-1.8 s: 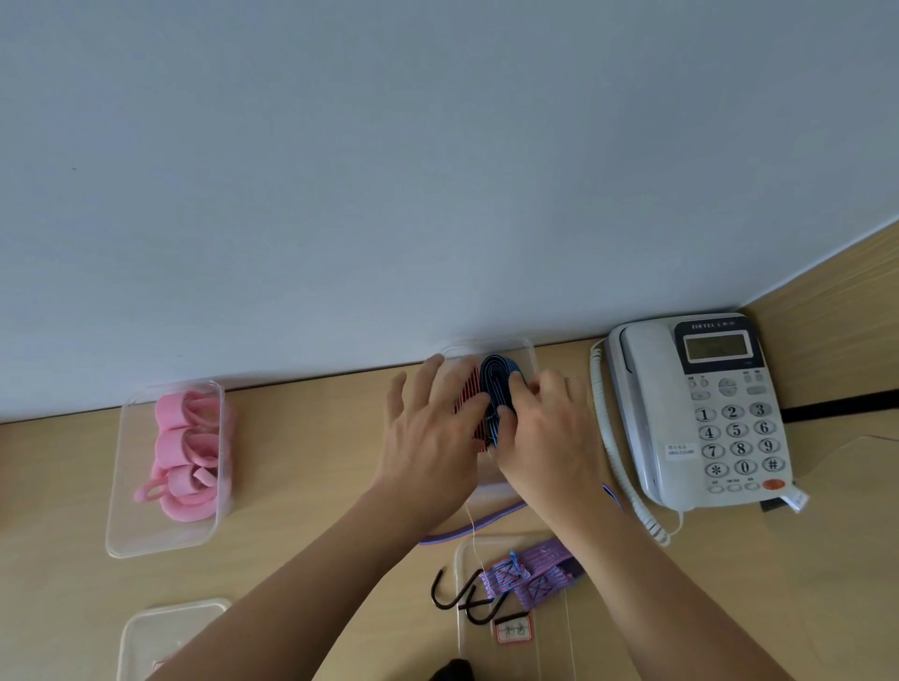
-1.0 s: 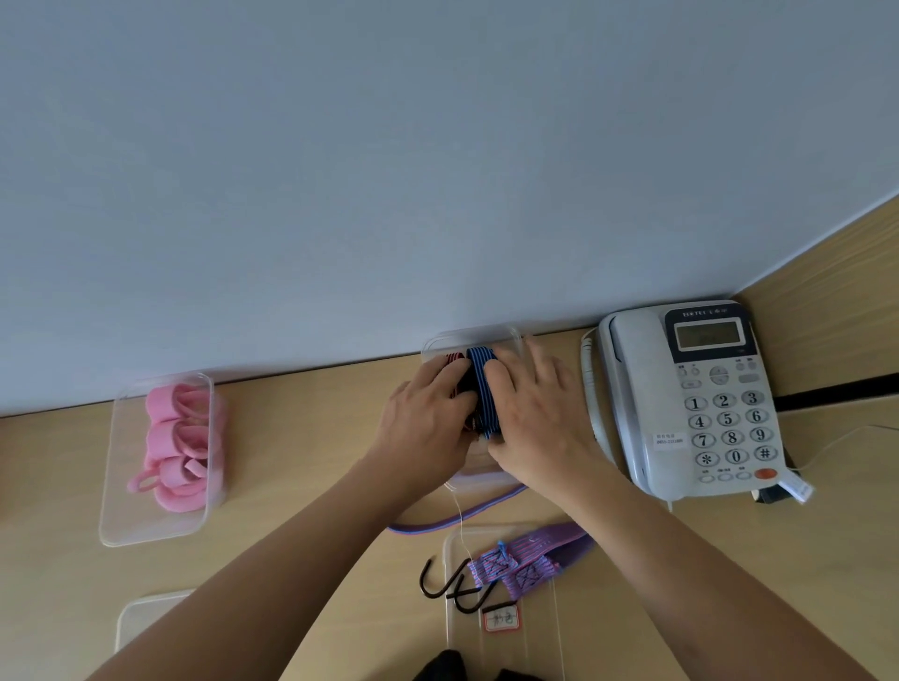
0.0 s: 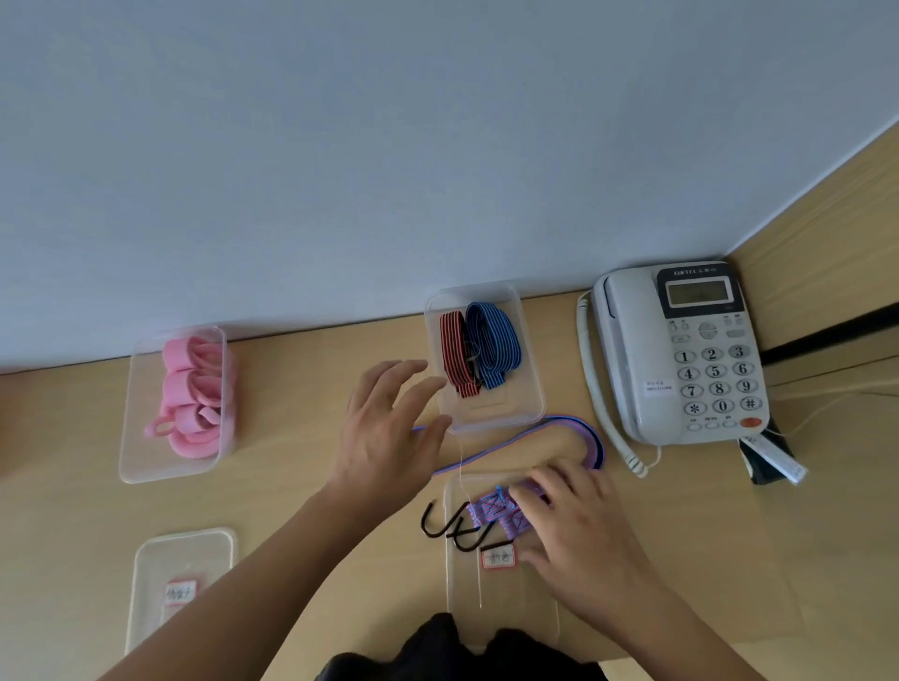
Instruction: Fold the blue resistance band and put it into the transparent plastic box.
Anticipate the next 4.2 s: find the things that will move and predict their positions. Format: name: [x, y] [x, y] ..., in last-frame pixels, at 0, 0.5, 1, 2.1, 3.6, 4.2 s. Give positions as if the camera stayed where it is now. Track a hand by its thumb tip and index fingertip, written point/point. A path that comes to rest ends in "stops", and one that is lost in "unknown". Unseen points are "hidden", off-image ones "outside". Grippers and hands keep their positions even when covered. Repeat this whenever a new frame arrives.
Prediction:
blue striped resistance band: [492, 343] [492, 343] [479, 335] [491, 334] [409, 401] [395, 407]
purple resistance band with hooks: [508, 501] [493, 481] [516, 497] stops
left hand: [437, 413]/[433, 382] [404, 473]/[407, 449] [417, 440]/[421, 417] [442, 360]/[424, 320] [382, 442]/[394, 319] [342, 410]/[372, 416]
right hand: [524, 553]/[520, 501] [529, 524]/[517, 501] [482, 350]/[493, 354] [506, 337]/[504, 316] [371, 536]/[361, 499] [456, 574]/[462, 532]

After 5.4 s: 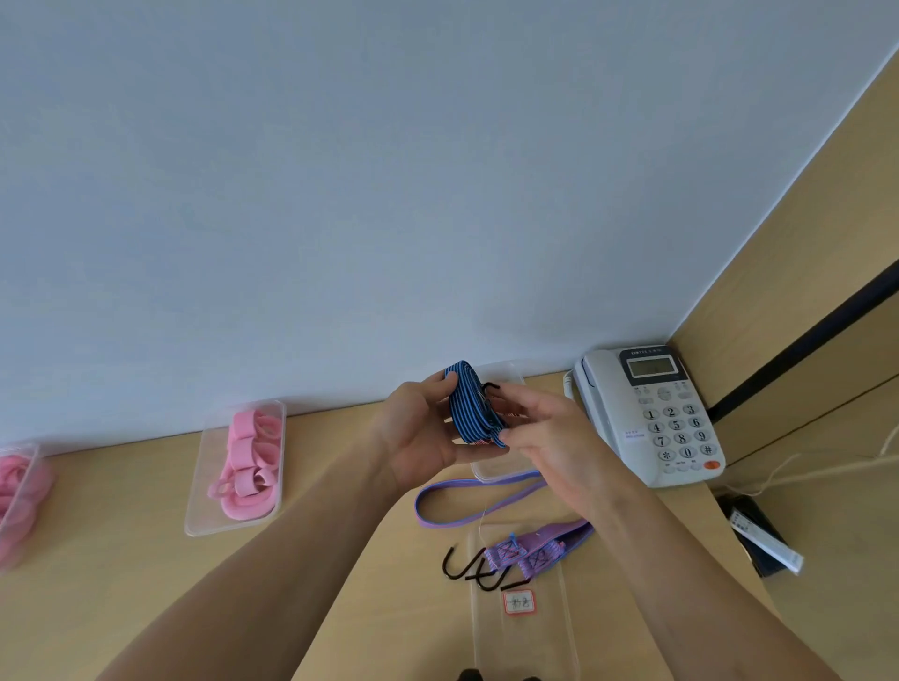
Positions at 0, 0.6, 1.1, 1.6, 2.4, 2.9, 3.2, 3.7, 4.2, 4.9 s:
blue striped resistance band: [472, 404] [466, 387] [469, 372] [467, 362] [462, 364] [464, 374] [476, 360] [472, 364] [468, 358] [483, 386]
left hand: [462, 387]/[484, 384] [452, 368]/[481, 372] [449, 352]/[466, 347] [457, 342]/[453, 326] [474, 340]/[465, 336] [476, 349]/[477, 355] [490, 380]/[484, 351] [485, 375]/[482, 356] [476, 349]/[479, 353] [491, 382]/[487, 369]
right hand: [501, 440]/[475, 393] [482, 430]/[482, 366] [501, 405]/[495, 395] [492, 407]/[485, 403] [486, 371]/[501, 346] [484, 380]/[504, 350] [503, 362]/[525, 338] [493, 376]/[521, 346] [539, 369]/[551, 350] [504, 385]/[492, 374]

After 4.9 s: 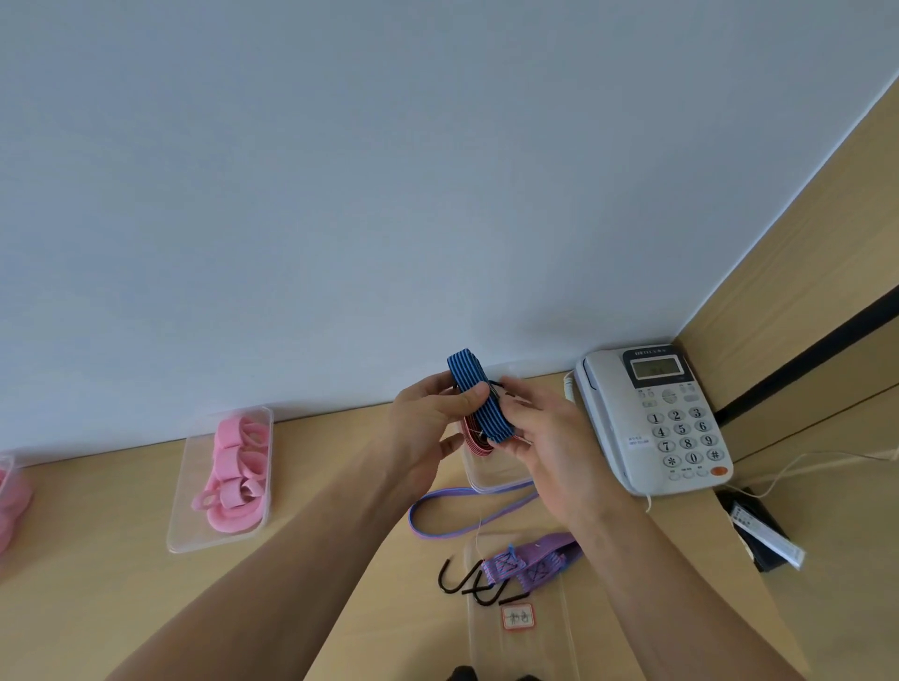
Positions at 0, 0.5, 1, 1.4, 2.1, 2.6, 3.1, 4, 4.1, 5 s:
blue striped resistance band: [479, 396] [439, 400] [434, 415] [437, 420] [435, 421] [436, 423] [428, 416] [506, 412] [506, 415] [496, 423]
red striped resistance band: [476, 438] [476, 438] [474, 412] [471, 415] [468, 418] [466, 414] [464, 415] [473, 434] stops
left hand: [487, 392]/[483, 377] [442, 381]/[447, 383] [435, 392]/[441, 396] [435, 393]/[447, 404] [435, 399]/[440, 402] [437, 399]/[446, 402] [435, 397]/[438, 393] [519, 395]/[505, 385] [519, 398]/[502, 390] [462, 404]/[463, 395]
right hand: [501, 396]/[489, 383] [501, 409]/[506, 401] [466, 418]/[485, 423] [473, 432]/[487, 413] [467, 428]/[477, 417] [470, 419]/[465, 410] [463, 418]/[473, 399] [506, 427]/[521, 397] [509, 429]/[520, 404] [526, 459]/[522, 432]

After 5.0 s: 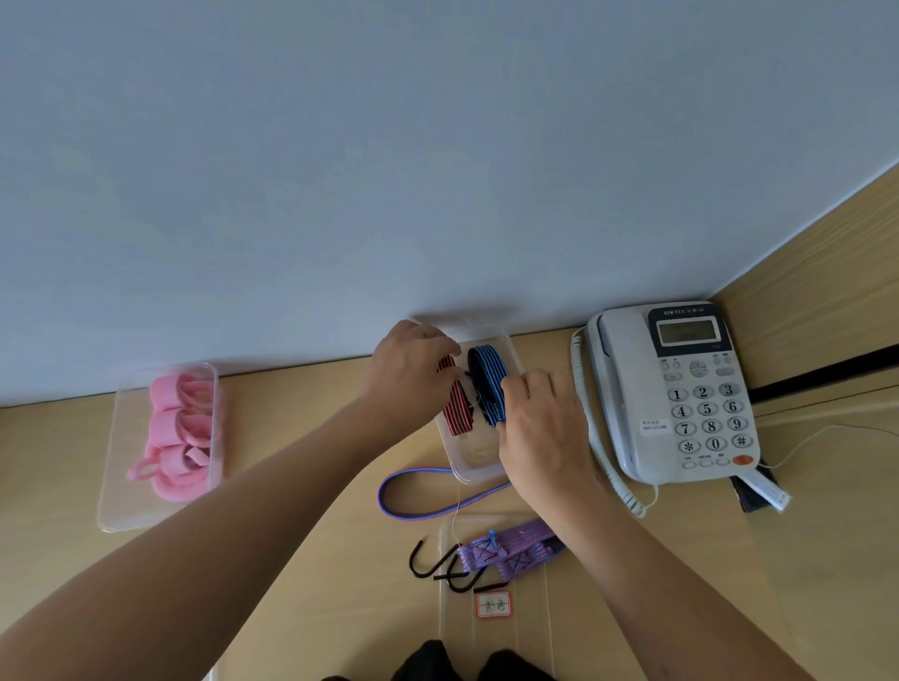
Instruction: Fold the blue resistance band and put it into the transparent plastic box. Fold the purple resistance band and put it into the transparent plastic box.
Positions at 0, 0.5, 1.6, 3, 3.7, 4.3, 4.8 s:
red striped resistance band: [455, 399] [460, 408] [458, 370] stops
purple resistance band with hooks: [507, 543] [507, 543] [426, 594] hidden hidden hidden hidden
left hand: [445, 368]/[448, 356] [444, 387]/[451, 384] [305, 626]/[360, 570] unknown
right hand: [518, 434]/[516, 404] [496, 424]/[511, 399] [470, 648]/[431, 624] unknown

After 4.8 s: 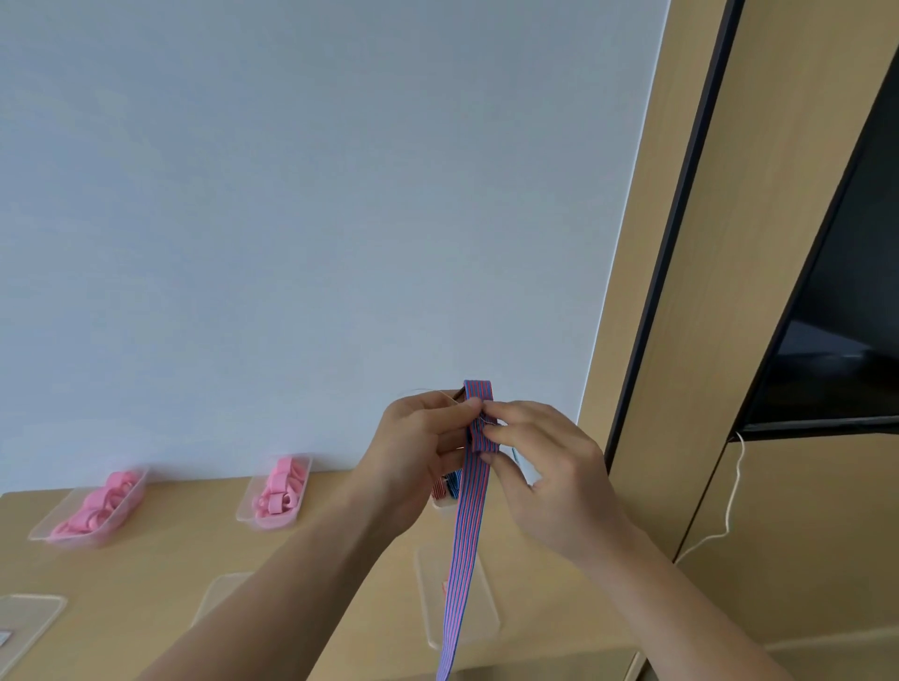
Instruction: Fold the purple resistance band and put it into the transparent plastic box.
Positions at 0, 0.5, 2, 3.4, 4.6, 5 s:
purple resistance band with hooks: [478, 433] [476, 437] [472, 421] [479, 441] [451, 468] [474, 464]
left hand: [474, 408]/[489, 419] [469, 420]/[474, 405] [470, 416]/[483, 445] [479, 422]/[487, 449] [449, 446]/[463, 446] [482, 443]/[477, 460]
right hand: [495, 441]/[492, 427] [482, 435]/[472, 401] [481, 412]/[471, 378] [489, 441]/[481, 406] [461, 464]/[460, 427] [475, 464]/[472, 423]

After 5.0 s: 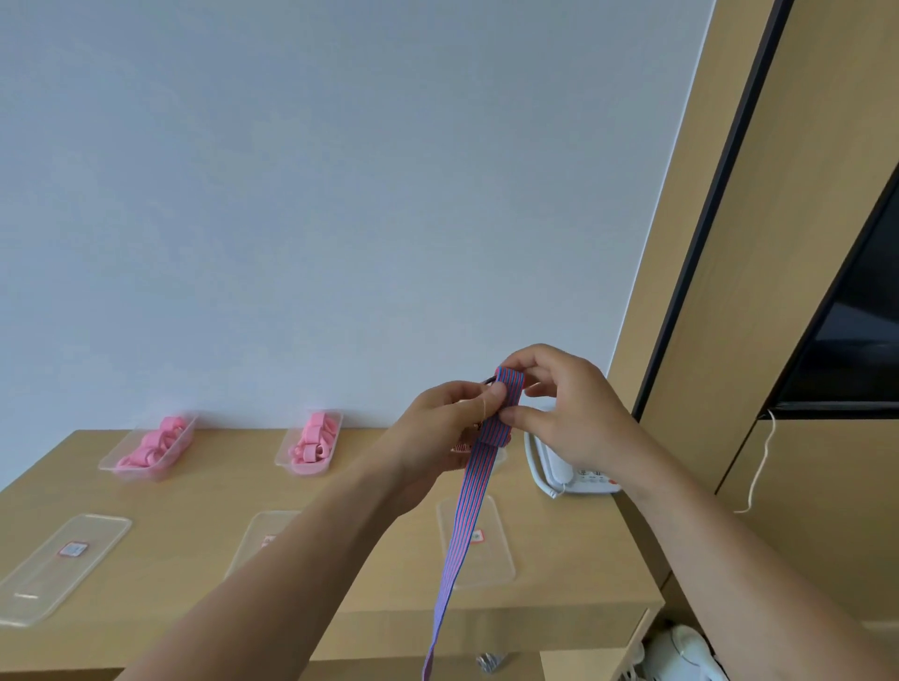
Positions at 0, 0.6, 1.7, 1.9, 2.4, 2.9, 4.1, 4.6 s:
purple resistance band with hooks: [500, 411] [485, 421] [486, 405] [489, 399] [463, 436] [463, 445] [478, 425] [465, 437]
left hand: [508, 391]/[503, 409] [474, 377]/[503, 421] [483, 392]/[495, 417] [471, 390]/[502, 430] [461, 390]/[486, 428] [469, 429]/[481, 429] [464, 387]/[497, 434] [468, 398]/[484, 426]
right hand: [501, 412]/[500, 373] [496, 412]/[498, 388] [497, 391]/[491, 368] [498, 382]/[496, 355] [477, 435]/[472, 413] [481, 418]/[479, 389] [486, 408]/[481, 384] [469, 454]/[464, 432]

